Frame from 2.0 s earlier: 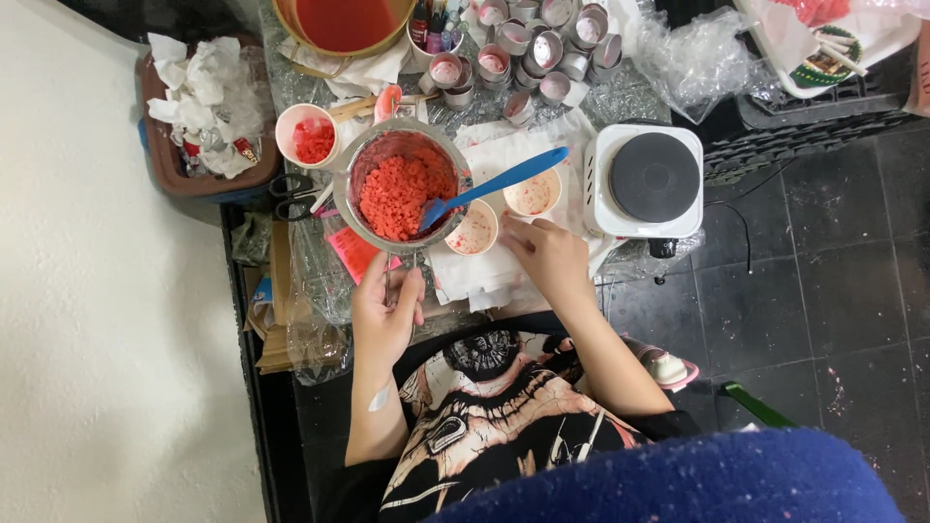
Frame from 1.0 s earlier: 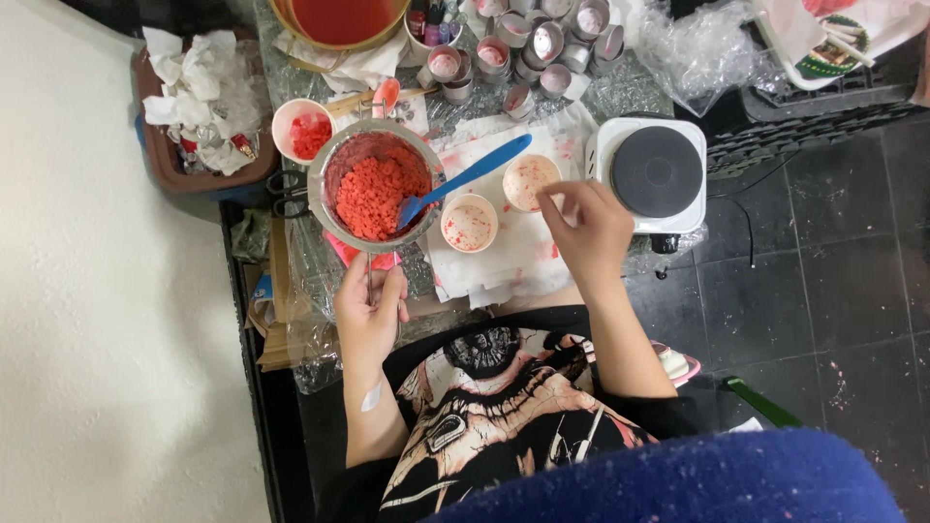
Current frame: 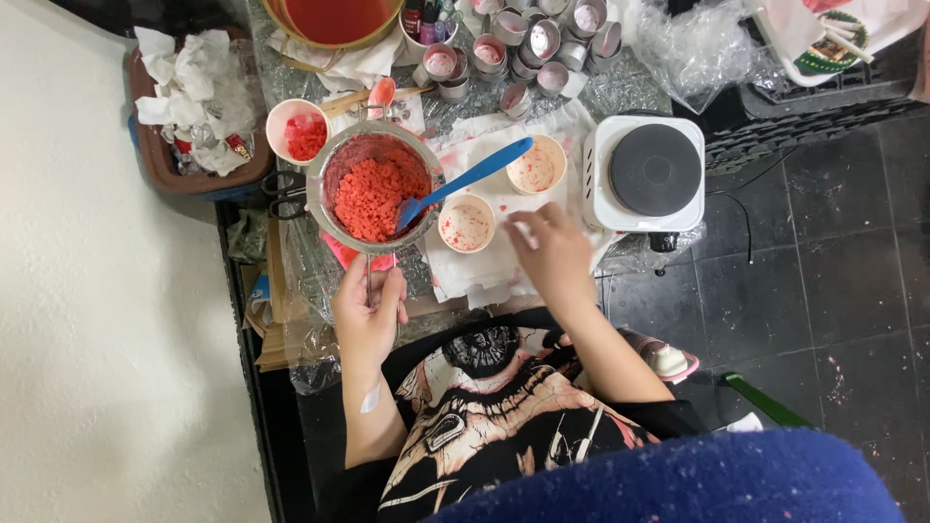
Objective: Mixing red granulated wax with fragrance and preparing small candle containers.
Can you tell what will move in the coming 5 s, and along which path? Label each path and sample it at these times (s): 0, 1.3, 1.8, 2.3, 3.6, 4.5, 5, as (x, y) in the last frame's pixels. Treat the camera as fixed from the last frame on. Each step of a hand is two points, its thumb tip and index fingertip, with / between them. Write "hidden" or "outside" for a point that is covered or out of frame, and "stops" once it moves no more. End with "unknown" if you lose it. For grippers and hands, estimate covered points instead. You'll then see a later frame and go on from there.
right hand: (517, 221)/(522, 216) (543, 178)/(540, 167) (504, 215)/(508, 208) (538, 181)/(536, 162) (536, 167)/(552, 170) (488, 159)/(497, 158) (538, 173)/(533, 168)

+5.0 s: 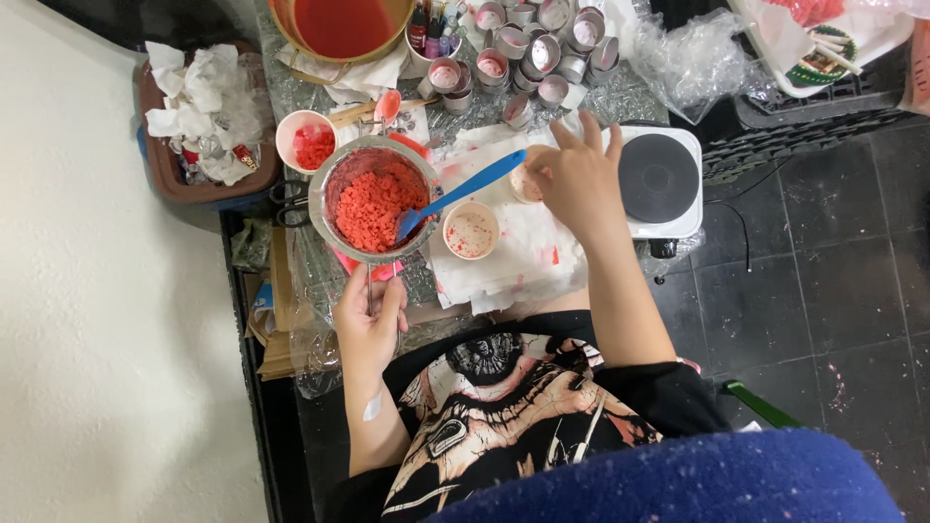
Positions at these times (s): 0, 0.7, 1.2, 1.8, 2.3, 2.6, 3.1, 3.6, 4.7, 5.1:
right hand: (539, 179)/(534, 174) (488, 158)/(497, 163) (491, 160)/(501, 169) (486, 182)/(491, 169) (487, 187)/(495, 130) (500, 209)/(501, 201) (510, 197)/(523, 206) (509, 219)/(518, 223) (483, 187)/(488, 181) (476, 155)/(482, 152)

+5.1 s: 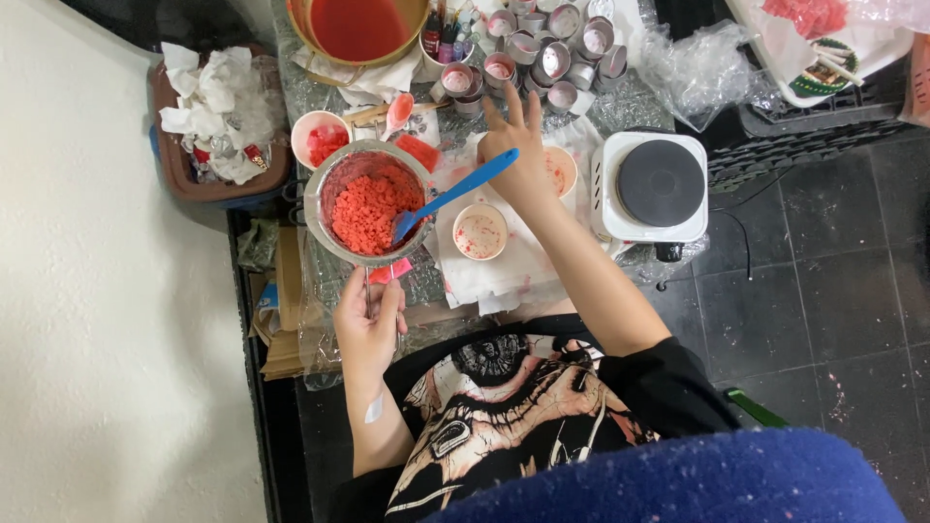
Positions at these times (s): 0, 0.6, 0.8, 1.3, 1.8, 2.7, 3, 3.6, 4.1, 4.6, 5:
metal melting pot with red wax: (371, 203) (370, 202) (370, 203) (409, 206) (414, 209) (419, 210) (430, 214) (502, 229) (476, 230) (470, 219) (471, 220)
blue spatula: (453, 192) (452, 190) (452, 191) (474, 210) (535, 170) (524, 235) (494, 248) (560, 259) (534, 232) (535, 237) (548, 225)
left hand: (397, 284)/(379, 254) (395, 283)/(379, 257) (396, 284)/(376, 254) (418, 290)/(413, 268) (407, 294)/(407, 270) (416, 296)/(416, 267) (437, 303)/(423, 260) (486, 315)/(479, 278) (458, 312)/(450, 280) (462, 302)/(453, 287) (465, 302)/(456, 293)
right hand: (482, 161)/(488, 158) (487, 145)/(501, 147) (485, 148)/(496, 150) (475, 212)/(471, 192) (552, 154)/(559, 135) (538, 251)/(542, 244) (494, 267)/(496, 256) (568, 244)/(573, 257) (556, 206)/(550, 222) (532, 225)/(535, 233) (554, 202)/(544, 222)

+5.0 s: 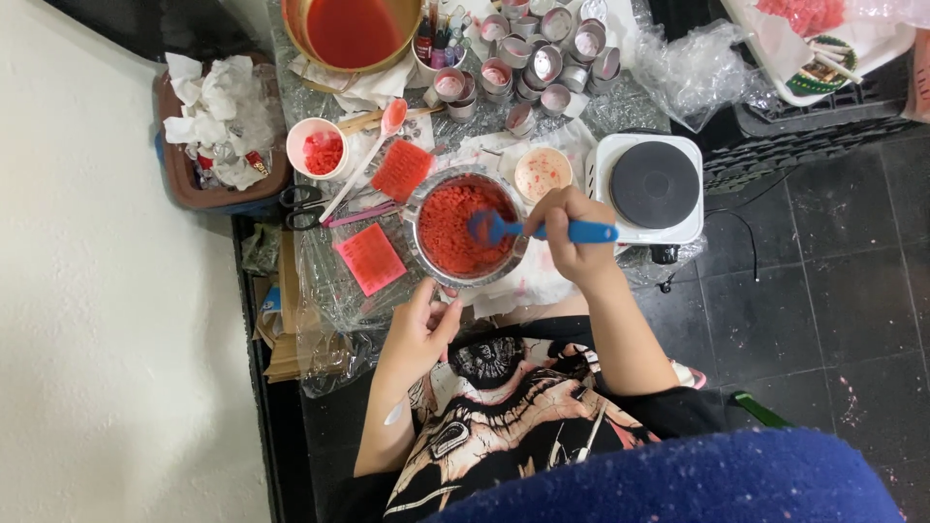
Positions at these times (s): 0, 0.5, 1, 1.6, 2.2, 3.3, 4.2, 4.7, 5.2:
blue spatula: (541, 230) (524, 235) (536, 236) (546, 231) (513, 253) (534, 252) (559, 235) (559, 241) (525, 230)
right hand: (547, 207)/(537, 226) (515, 245)/(523, 240) (552, 213)/(538, 228) (554, 212)/(546, 226) (533, 229)/(531, 245) (527, 241)/(528, 249) (551, 240)/(556, 241) (557, 222)/(553, 243) (519, 256)/(525, 245)

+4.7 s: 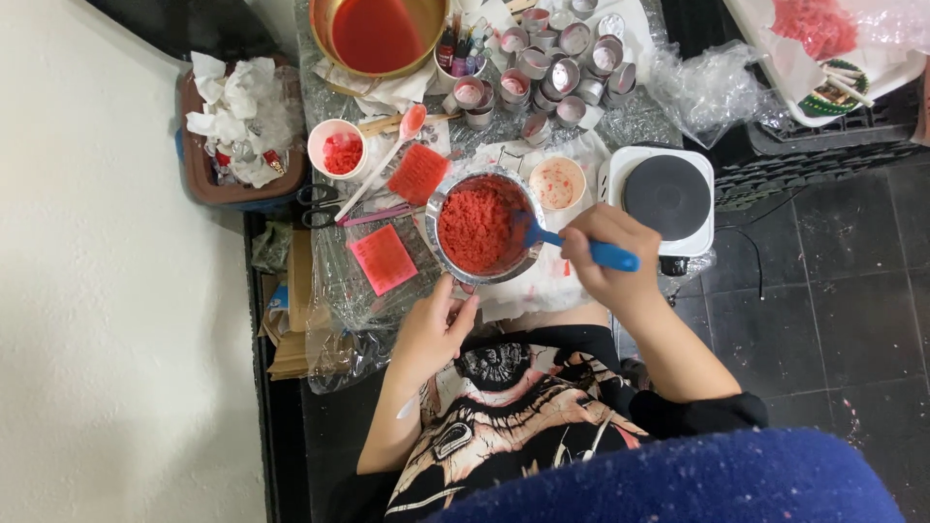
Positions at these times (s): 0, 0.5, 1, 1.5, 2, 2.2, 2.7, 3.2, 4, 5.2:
blue spatula: (573, 244) (540, 233) (530, 213) (531, 229) (574, 225) (572, 242) (585, 222) (558, 245) (560, 242) (557, 233)
left hand: (477, 302)/(463, 291) (481, 304)/(473, 294) (488, 306)/(479, 299) (485, 302)/(479, 292) stops
right hand: (572, 226)/(567, 246) (534, 257)/(540, 247) (528, 204)/(527, 201) (535, 227)/(539, 243) (581, 226)/(571, 229) (555, 238)/(561, 240) (605, 193)/(576, 218) (570, 236)/(544, 246) (567, 232)/(552, 257) (572, 231)/(554, 241)

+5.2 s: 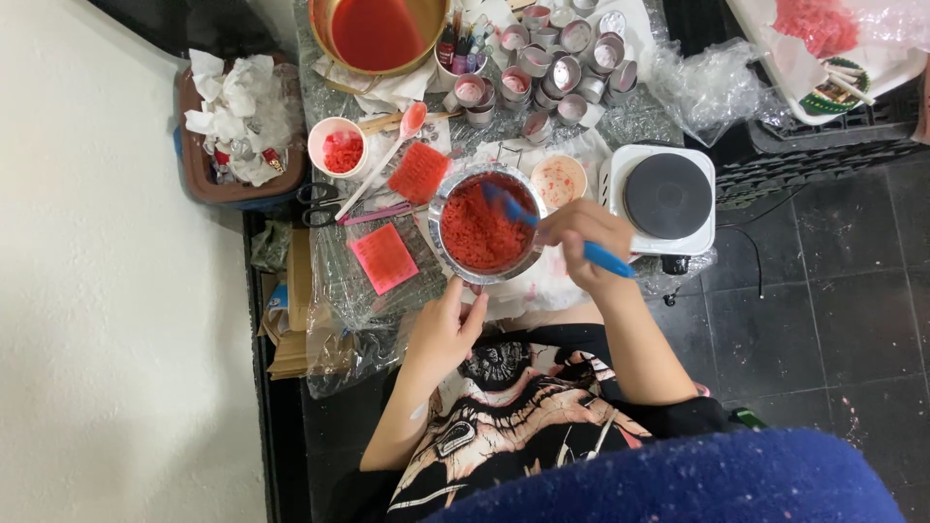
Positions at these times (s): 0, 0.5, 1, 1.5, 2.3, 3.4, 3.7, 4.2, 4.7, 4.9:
blue spatula: (557, 232) (564, 244) (566, 247) (543, 247) (563, 235) (527, 245) (535, 255) (536, 268) (550, 280) (552, 246)
right hand: (572, 230)/(554, 240) (567, 236)/(558, 247) (575, 218)/(554, 251) (539, 238)/(537, 256) (571, 212)/(559, 246) (517, 241)/(520, 249) (524, 244)/(524, 262) (531, 273)/(531, 271) (548, 278)/(547, 285) (537, 254)/(535, 253)

